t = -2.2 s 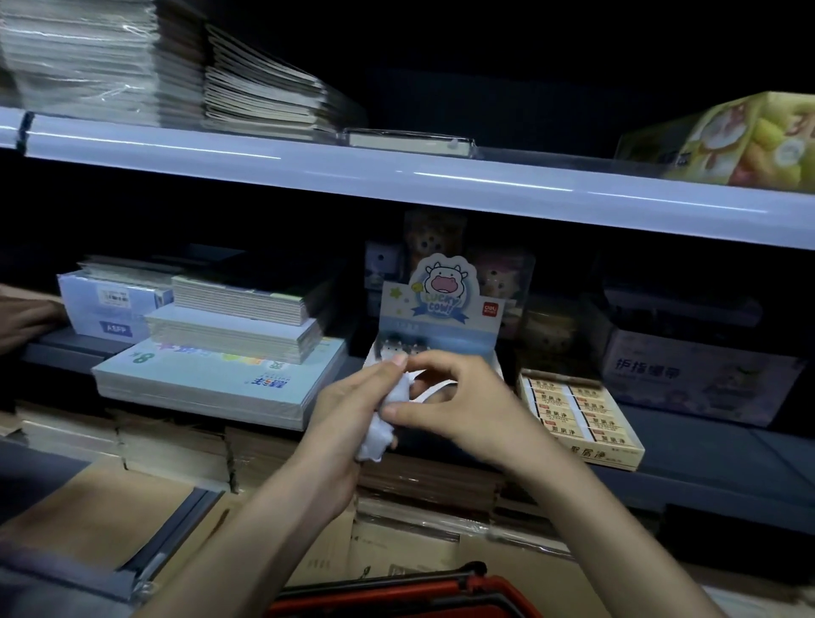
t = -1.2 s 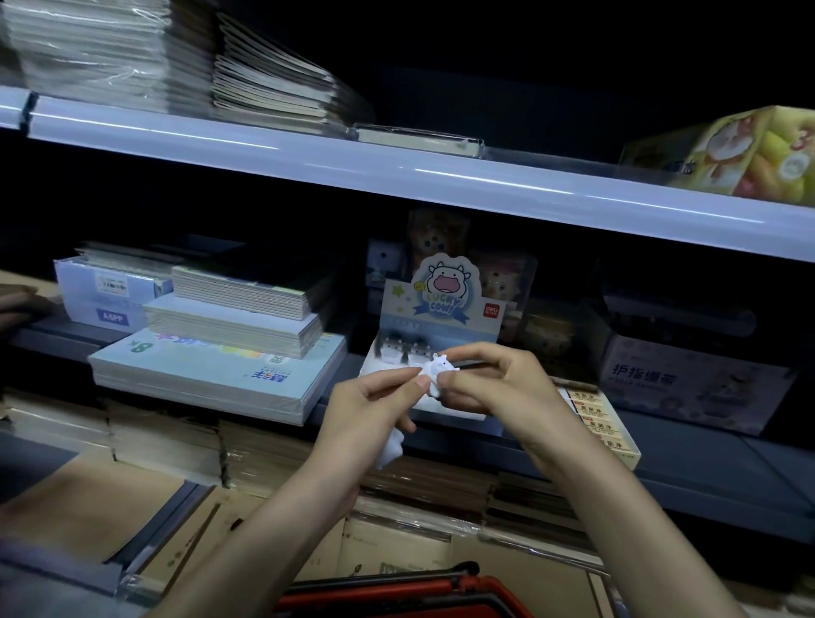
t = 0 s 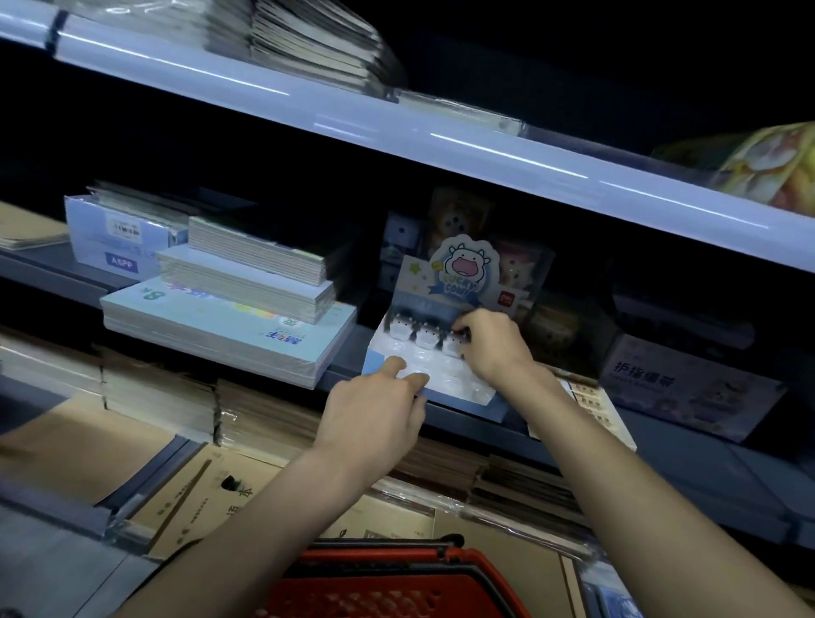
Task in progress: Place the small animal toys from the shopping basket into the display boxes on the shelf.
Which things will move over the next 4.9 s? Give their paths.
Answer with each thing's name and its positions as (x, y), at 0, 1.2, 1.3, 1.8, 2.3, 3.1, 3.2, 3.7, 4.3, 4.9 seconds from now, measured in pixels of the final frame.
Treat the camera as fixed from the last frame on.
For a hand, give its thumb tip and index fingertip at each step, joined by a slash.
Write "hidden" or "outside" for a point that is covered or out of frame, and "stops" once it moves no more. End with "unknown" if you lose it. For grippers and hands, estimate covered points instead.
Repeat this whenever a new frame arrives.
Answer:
white cow toy: hidden (458, 359) (456, 359) (471, 355) (487, 348) stops
left hand: (422, 386)/(427, 369) (452, 348)/(463, 354) (456, 350)/(454, 349) (452, 359)/(462, 358) (431, 424)/(441, 380) (429, 419)/(441, 381) (430, 422)/(441, 381) (425, 451)/(432, 391) outside/(348, 574) outside
right hand: (476, 341)/(455, 324) (457, 382)/(475, 353) (456, 385)/(474, 354) (469, 364)/(477, 339) (489, 357)/(486, 334) (496, 353)/(484, 340) (500, 354)/(489, 335) (484, 424)/(484, 387) outside/(413, 593) outside

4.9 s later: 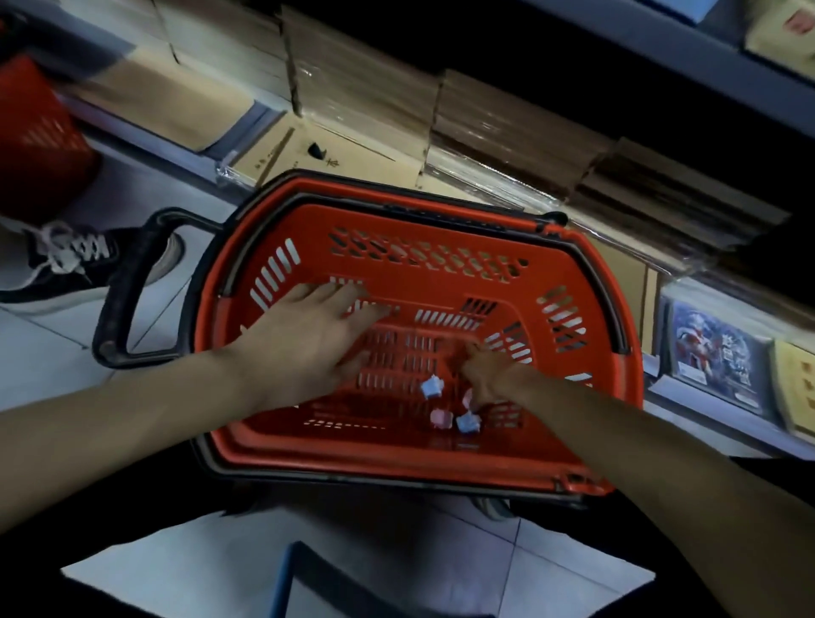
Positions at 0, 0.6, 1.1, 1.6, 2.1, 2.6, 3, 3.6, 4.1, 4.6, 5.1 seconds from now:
pink cow toy: (441, 418) (441, 418) (441, 418) (441, 418) (441, 418) (436, 387) (432, 356) (576, 50) outside outside outside
pink cow toy: hidden hidden hidden (444, 320) (364, 299) (353, 309) (364, 276) (468, 118) (538, 11) outside hidden
pink cow toy: (469, 399) hidden hidden (423, 328) (348, 332) (339, 349) (352, 314) (425, 175) (489, 81) hidden hidden
left hand: (362, 357)/(378, 308) (349, 355)/(357, 324) (352, 358)/(361, 329) (377, 289)/(398, 320) (386, 275)/(380, 299) (356, 301)/(364, 319) (383, 235)/(386, 269) (499, 47)/(518, 96) outside/(590, 11) outside outside
right hand: (469, 407)/(460, 364) (485, 398)/(462, 388) (495, 402)/(478, 386) (423, 349)/(418, 325) (429, 306)/(427, 300) (445, 419)/(441, 410) (441, 371)/(425, 350) (555, 122)/(584, 35) outside outside outside

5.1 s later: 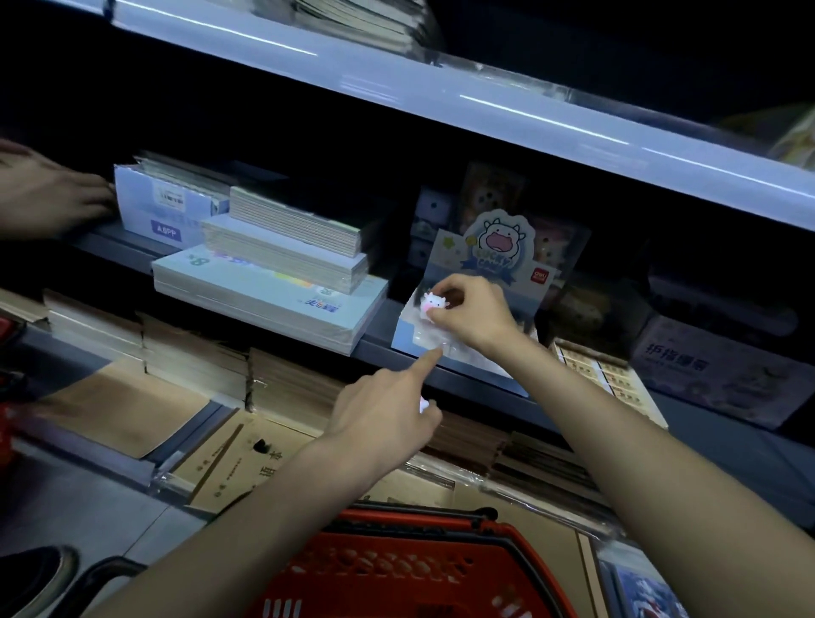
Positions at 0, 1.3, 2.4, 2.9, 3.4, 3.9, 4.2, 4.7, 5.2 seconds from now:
pink cow toy: hidden (438, 353) (485, 319) (456, 315) (453, 322) stops
pink cow toy: hidden (408, 397) hidden hidden hidden (423, 386) (434, 382) (506, 326) (485, 326)
left hand: (434, 390)/(445, 331) (430, 333)/(452, 350) (444, 363)/(449, 327) (425, 387)/(439, 332) (428, 384)/(441, 331) (408, 306)/(448, 341) (400, 307)/(448, 333) (454, 373)/(458, 332) (450, 396)/(456, 341)
right hand: (433, 312)/(432, 297) (451, 359)/(449, 341) (473, 330)/(485, 306) (456, 333)/(463, 316) (460, 328)/(458, 319) (480, 347)/(466, 332) (425, 404)/(432, 362) (510, 335)/(511, 313) (481, 342)/(492, 319)

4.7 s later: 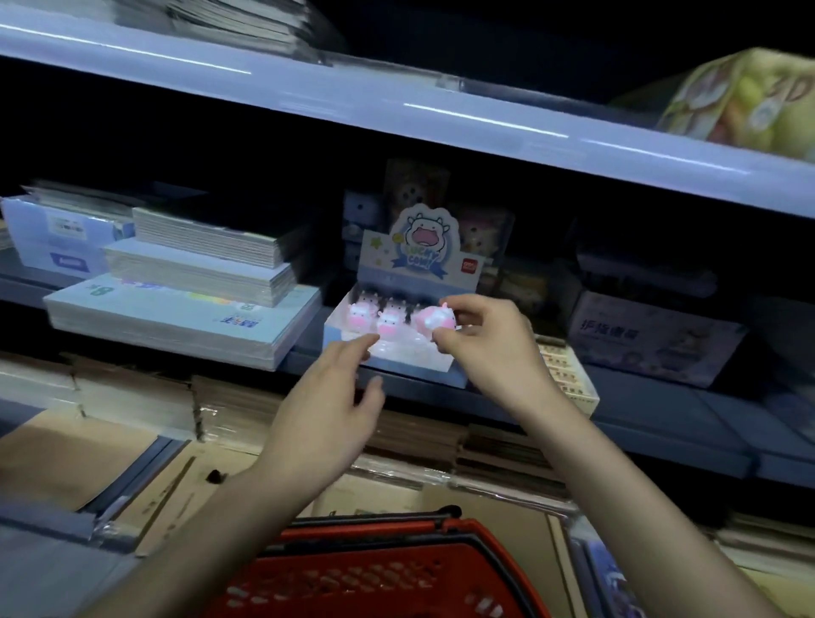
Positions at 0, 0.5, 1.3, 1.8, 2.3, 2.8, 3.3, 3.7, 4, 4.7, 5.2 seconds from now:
pink cow toy: (434, 320) (424, 322) stops
blue cow toy: hidden hidden hidden outside outside outside outside outside (344, 531) (429, 387) (424, 369)
blue cow toy: hidden hidden hidden hidden outside outside outside outside (335, 576) (362, 455) (386, 433)
left hand: (379, 374)/(381, 332) (381, 398)/(384, 341) (374, 398)/(384, 343) (375, 426)/(383, 361) outside/(327, 580) outside outside outside (326, 522)/(349, 547) (376, 416)/(400, 411) (416, 377)/(425, 375)
right hand: (434, 329)/(436, 307) (417, 339)/(427, 314) (392, 327)/(390, 314) (419, 372)/(413, 332) outside outside outside outside (339, 570)/(327, 539) (412, 416)/(425, 373) (433, 372)/(431, 344)

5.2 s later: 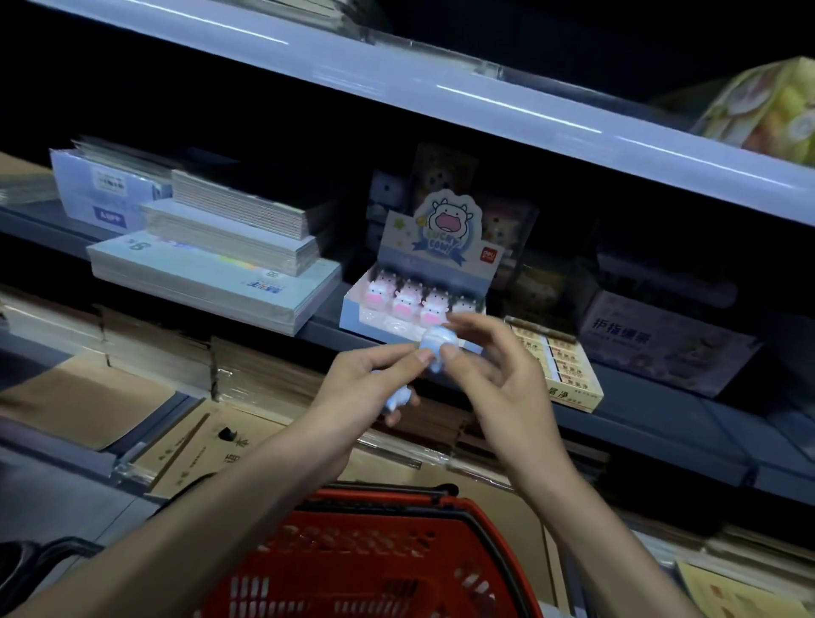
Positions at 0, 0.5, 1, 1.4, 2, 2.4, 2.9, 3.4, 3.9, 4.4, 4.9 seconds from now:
blue cow toy: (437, 345) (489, 323) (466, 314) stops
blue cow toy: (397, 398) hidden hidden hidden hidden hidden hidden (386, 358) (414, 341) (403, 310) (369, 296)
left hand: (428, 353)/(436, 353) (413, 358)/(429, 319) (398, 368)/(420, 319) (394, 370)/(419, 320) (395, 369)/(418, 319) (393, 371)/(420, 324) (417, 319)/(416, 313) (358, 291)/(399, 323) (400, 346)/(413, 356) (356, 347)/(369, 329) (343, 332)/(349, 283)
right hand: (445, 350)/(446, 323) (484, 334)/(496, 316) (477, 325)/(464, 305) (470, 316)/(458, 300) (473, 313)/(464, 299) (468, 336)/(465, 314) (478, 305)/(460, 292) (378, 379)/(384, 339) (410, 361)/(410, 321) (406, 320)/(415, 295) (375, 308)/(376, 283)

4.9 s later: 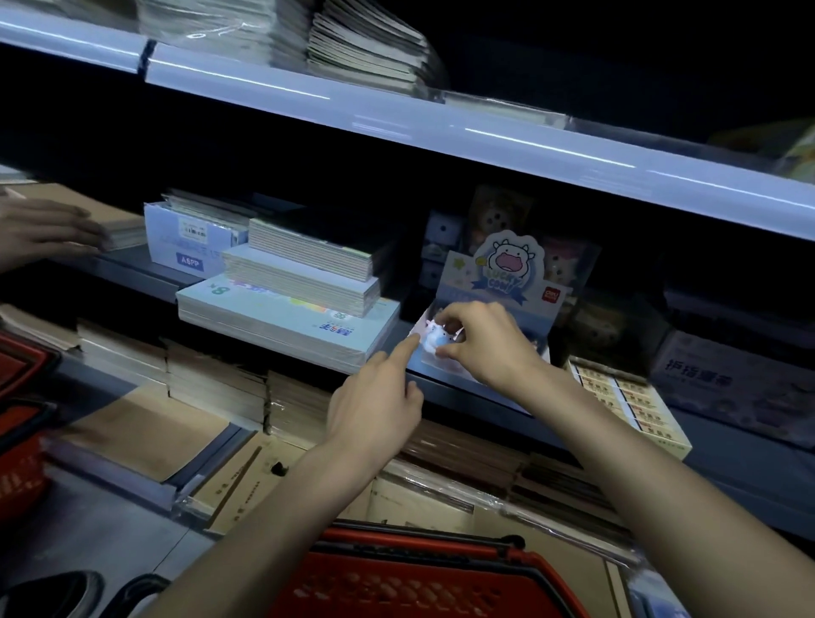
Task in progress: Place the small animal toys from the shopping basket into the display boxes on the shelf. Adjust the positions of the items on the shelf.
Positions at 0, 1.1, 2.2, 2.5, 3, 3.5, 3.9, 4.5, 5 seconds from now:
left hand: (414, 376)/(417, 325) (411, 378)/(413, 324) (432, 568)/(417, 467) outside/(355, 568) outside outside outside outside outside
right hand: (439, 349)/(439, 323) (439, 354)/(438, 339) outside/(477, 516) outside/(506, 602) outside outside outside outside outside

